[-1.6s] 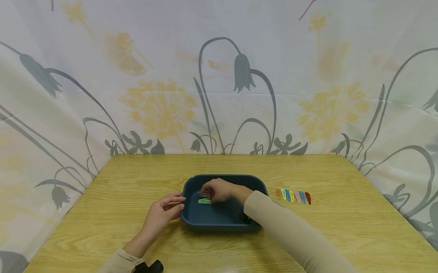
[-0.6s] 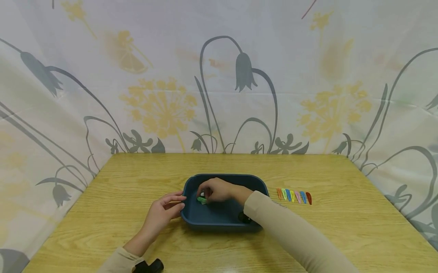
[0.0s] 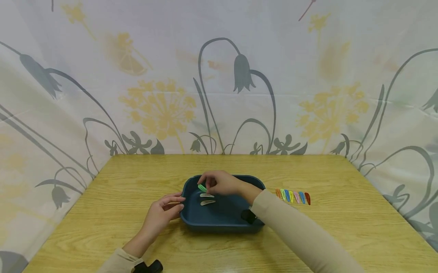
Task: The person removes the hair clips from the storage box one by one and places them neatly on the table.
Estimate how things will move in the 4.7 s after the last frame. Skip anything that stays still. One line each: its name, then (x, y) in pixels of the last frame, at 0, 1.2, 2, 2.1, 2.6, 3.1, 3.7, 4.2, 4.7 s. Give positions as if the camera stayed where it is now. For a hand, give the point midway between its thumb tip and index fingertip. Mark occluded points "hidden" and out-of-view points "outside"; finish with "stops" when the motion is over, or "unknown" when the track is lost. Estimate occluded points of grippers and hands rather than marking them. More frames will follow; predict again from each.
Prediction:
green hair clip: (202, 188) (234, 169) (262, 168) (265, 169) (278, 173) (290, 178) (303, 187) (312, 193) (313, 197)
right hand: (204, 188) (236, 168) (262, 168) (265, 169) (279, 172) (291, 176) (304, 184) (313, 192) (315, 197)

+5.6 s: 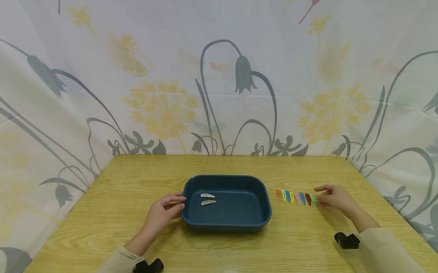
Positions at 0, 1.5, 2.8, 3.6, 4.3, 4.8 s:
right hand: (316, 193) (284, 169) (237, 171) (214, 189) (210, 198) (208, 202)

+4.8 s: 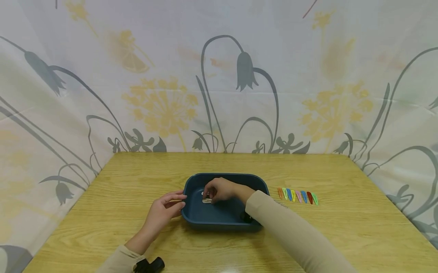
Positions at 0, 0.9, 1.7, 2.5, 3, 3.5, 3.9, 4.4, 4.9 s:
beige hair clip: (207, 201) (206, 189) (223, 176) (255, 173) (268, 171) (284, 173) (293, 177) (305, 180) (314, 187)
right hand: (209, 200) (208, 188) (225, 175) (254, 171) (269, 171) (284, 173) (294, 176) (305, 180) (315, 186)

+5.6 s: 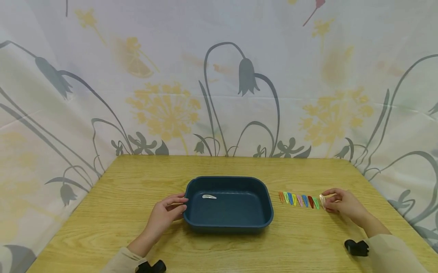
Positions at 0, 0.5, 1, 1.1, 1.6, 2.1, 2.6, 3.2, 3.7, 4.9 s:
right hand: (324, 199) (323, 200) (323, 193) (321, 191) (314, 180) (296, 172) (275, 168) (251, 170) (230, 177) (211, 197)

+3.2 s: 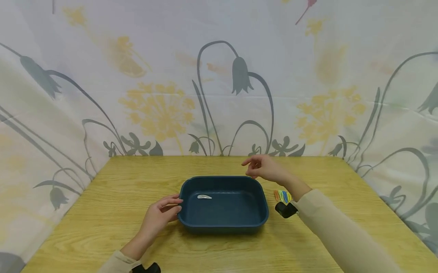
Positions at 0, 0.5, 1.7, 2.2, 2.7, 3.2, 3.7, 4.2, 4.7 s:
white hair clip: (204, 197) (204, 197) (204, 201) (205, 200) (204, 195) (205, 181) (219, 169) (242, 163) (268, 167)
right hand: (246, 169) (225, 177) (207, 197) (205, 200) (205, 195) (207, 180) (221, 169) (242, 164) (268, 167)

